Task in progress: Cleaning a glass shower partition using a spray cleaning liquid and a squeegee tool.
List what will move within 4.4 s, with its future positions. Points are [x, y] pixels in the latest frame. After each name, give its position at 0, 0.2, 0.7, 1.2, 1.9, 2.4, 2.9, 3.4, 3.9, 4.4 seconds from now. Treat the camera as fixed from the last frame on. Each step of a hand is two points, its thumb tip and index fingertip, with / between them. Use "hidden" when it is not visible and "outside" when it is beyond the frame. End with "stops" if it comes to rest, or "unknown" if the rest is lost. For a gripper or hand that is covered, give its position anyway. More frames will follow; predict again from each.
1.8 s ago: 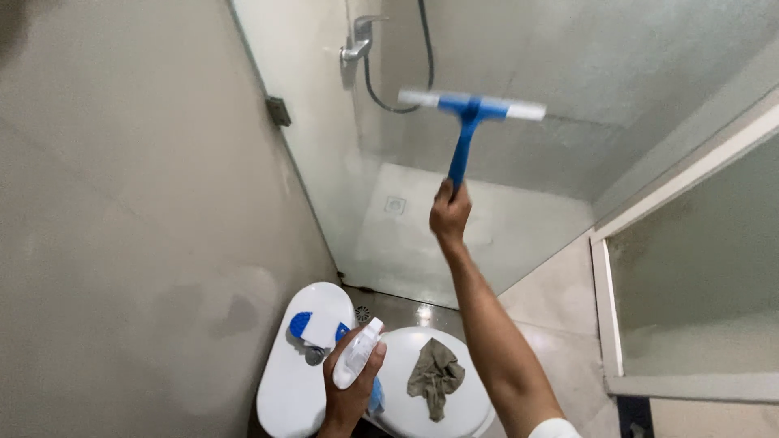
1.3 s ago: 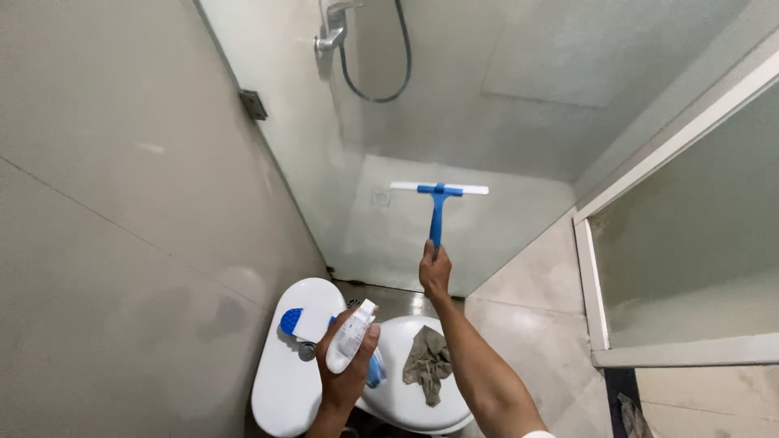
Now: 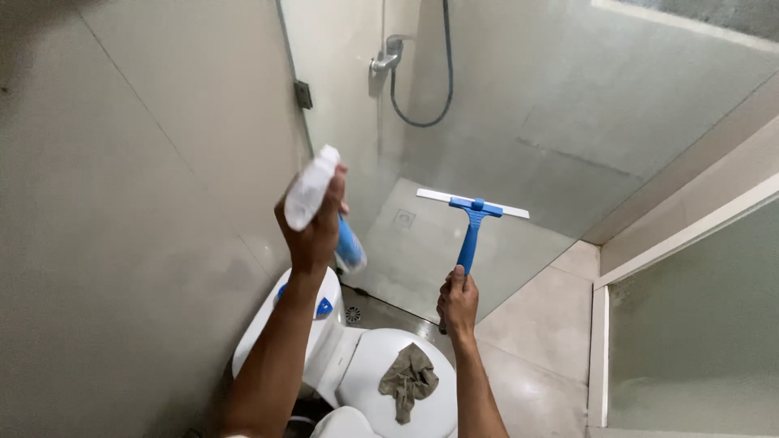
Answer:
blue squeegee: [473, 226] [478, 226] [482, 231] [476, 231] outside [462, 74] [453, 161] [441, 213] [437, 182] outside
spray bottle with white trigger head and blue liquid: [321, 204] [305, 187] [287, 226] [288, 258] [294, 300] [292, 300] [304, 305] [310, 306] [294, 306] [273, 307]
left hand: [341, 173]/[343, 171] [318, 155]/[318, 168] [305, 204]/[304, 203] [308, 247]/[308, 236] [317, 289]/[321, 272] [315, 289]/[317, 272] [327, 296]/[328, 278] [336, 300]/[338, 283] [319, 301]/[324, 283] [301, 299]/[307, 281]
right hand: [462, 267]/[449, 281] [464, 267]/[449, 280] [459, 271]/[441, 282] [449, 271]/[431, 277] [449, 52]/[435, 71] [434, 129]/[428, 141] [432, 197]/[425, 207] [427, 245]/[422, 260] [418, 221]/[413, 233] outside/[403, 23]

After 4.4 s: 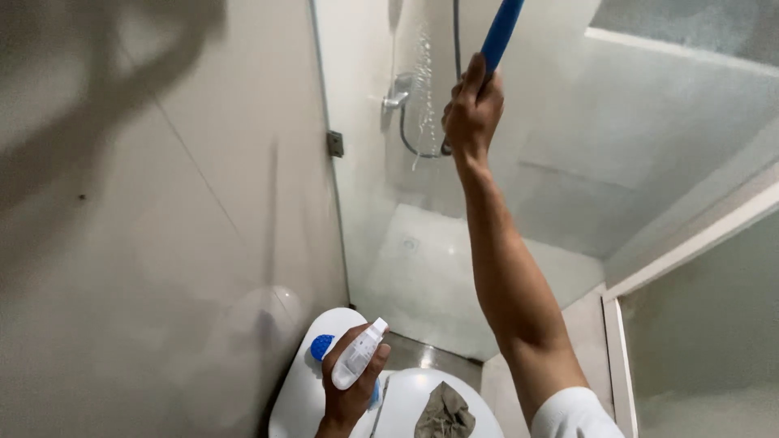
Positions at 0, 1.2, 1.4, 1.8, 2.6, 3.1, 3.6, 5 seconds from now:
blue squeegee: [503, 27] [438, 152] [439, 180] [446, 221] [472, 258] [474, 260] [483, 259] [472, 57]
spray bottle with white trigger head and blue liquid: [359, 360] [355, 372] [357, 371] [362, 373] [382, 361] [387, 358] [337, 258] [347, 345]
left hand: [388, 349]/[385, 330] [381, 358]/[374, 340] [383, 359]/[376, 341] [386, 363]/[382, 342] [405, 352]/[402, 334] [410, 348]/[406, 331] [351, 233]/[347, 230] [363, 328]/[350, 314]
right hand: [476, 60]/[464, 82] [421, 197]/[416, 204] [424, 222]/[420, 230] [436, 255]/[433, 268] [460, 291]/[453, 306] [463, 297]/[457, 317] [475, 298]/[468, 320] [449, 135]/[431, 141]

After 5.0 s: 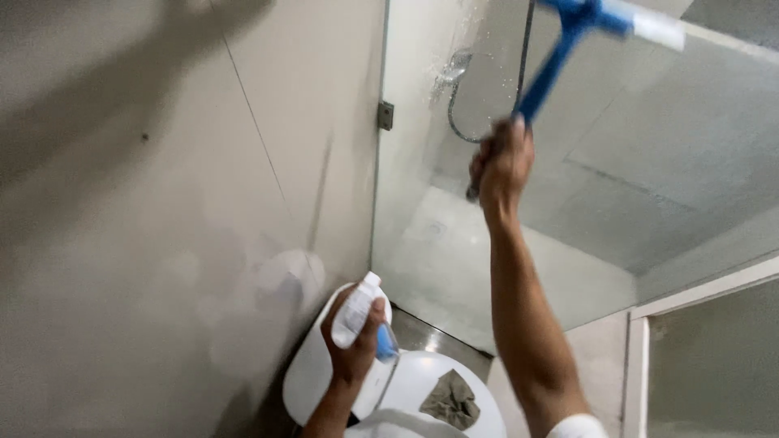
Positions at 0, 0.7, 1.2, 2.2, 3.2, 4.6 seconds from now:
blue squeegee: [565, 44] [507, 18] [496, 51] [492, 136] [495, 212] [511, 133]
spray bottle with white trigger head and blue liquid: [363, 319] [352, 342] [350, 336] [355, 336] [371, 338] [377, 338]
left hand: [382, 306]/[371, 289] [377, 334]/[369, 311] [373, 326]/[368, 306] [380, 328]/[375, 307] [394, 333]/[388, 308] [402, 333]/[398, 311]
right hand: [517, 126]/[494, 129] [478, 74]/[468, 82] [462, 117]/[457, 121] [470, 186]/[468, 189] [479, 251]/[475, 259] [468, 192]/[460, 193]

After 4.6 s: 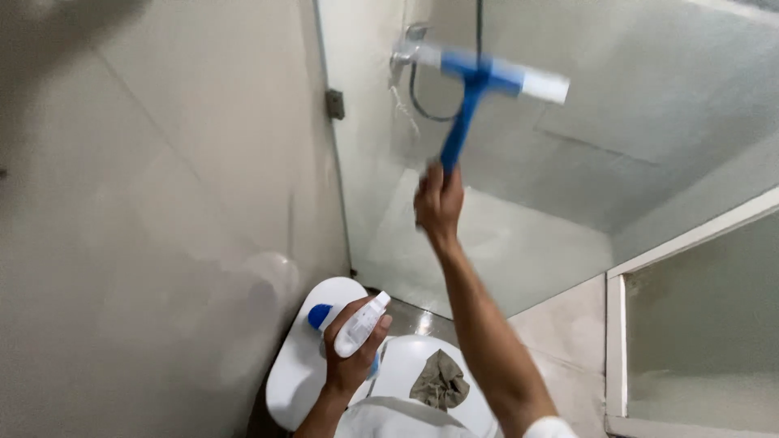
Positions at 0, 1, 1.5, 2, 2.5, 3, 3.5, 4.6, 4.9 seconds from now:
blue squeegee: [470, 100] [400, 97] [405, 140] [424, 197] [450, 231] [460, 195] [469, 89] [448, 221] [448, 229]
left hand: [387, 323]/[381, 302] [376, 323]/[366, 302] [374, 326]/[364, 304] [374, 329]/[366, 305] [388, 327]/[383, 307] [390, 326]/[383, 304] [380, 328]/[372, 308] stops
right hand: [435, 168]/[428, 170] [394, 157]/[397, 163] [400, 189]/[402, 196] [421, 236]/[422, 244] [441, 267]/[440, 281] [442, 237]/[438, 247] [435, 142]/[428, 153] [427, 255]/[424, 263] [433, 265]/[429, 276]

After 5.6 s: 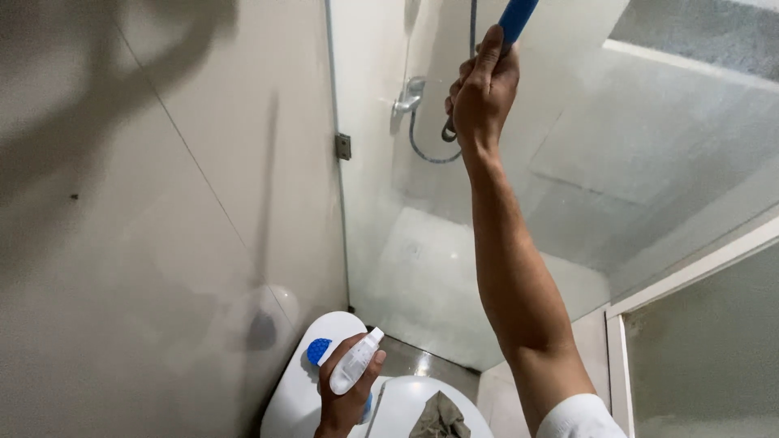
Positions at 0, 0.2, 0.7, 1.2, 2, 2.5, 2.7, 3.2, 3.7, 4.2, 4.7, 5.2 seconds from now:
blue squeegee: [516, 17] [510, 17] [462, 66] [421, 163] [431, 256] [465, 259] [504, 216] [493, 251] [481, 287] [535, 335] [550, 336] [540, 331]
spray bottle with white trigger head and blue liquid: [357, 367] [354, 369] [353, 365] [350, 364] [355, 371] [380, 372] [385, 377] [383, 383] [388, 385] [460, 332] [450, 331] [388, 338]
left hand: [381, 357]/[372, 338] [377, 357]/[370, 340] [377, 356]/[369, 338] [373, 352]/[366, 334] [380, 360]/[374, 341] [404, 366]/[402, 349] [409, 370]/[404, 352] [407, 376]/[401, 357] [412, 380]/[407, 358] [491, 328]/[483, 309] [473, 311]/[467, 308] [399, 308]/[394, 313]
right hand: [497, 36]/[478, 59] [482, 50]/[468, 64] [426, 135]/[418, 145] [400, 210]/[396, 215] [418, 290]/[413, 302] [447, 300]/[441, 313] [478, 260]/[468, 269] [472, 287]/[466, 295] [467, 324]/[459, 336] [519, 371]/[505, 384] [531, 374]/[518, 387] [523, 367]/[513, 383]

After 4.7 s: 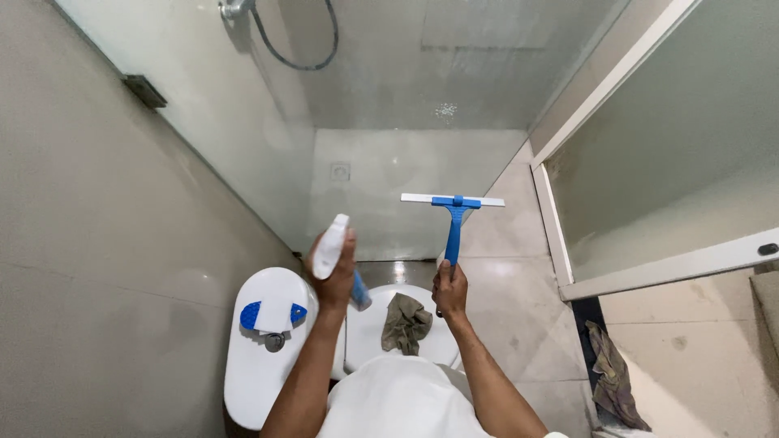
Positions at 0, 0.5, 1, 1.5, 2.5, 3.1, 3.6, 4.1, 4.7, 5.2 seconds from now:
blue squeegee: [456, 219] [443, 218] [439, 222] [488, 235] [454, 205] [429, 112] [419, 167] [418, 200] [467, 135] [466, 179]
spray bottle with white trigger head and blue liquid: [338, 260] [275, 292] [283, 298] [353, 291] [289, 312] [316, 317] [322, 315] [332, 315] [357, 307] [370, 305]
left hand: [355, 231]/[349, 231] [276, 260]/[274, 266] [294, 266]/[286, 270] [374, 272]/[367, 265] [295, 280]/[286, 279] [331, 295]/[321, 285] [340, 296]/[331, 287] [350, 301]/[339, 283] [377, 295]/[366, 278] [389, 294]/[378, 277]
right hand: [448, 259]/[440, 275] [437, 258]/[432, 275] [433, 262]/[426, 278] [466, 271]/[452, 282] [441, 245]/[428, 256] [421, 160]/[407, 174] [415, 199]/[407, 214] [418, 235]/[416, 250] [461, 177]/[451, 193] [461, 211]/[452, 228]

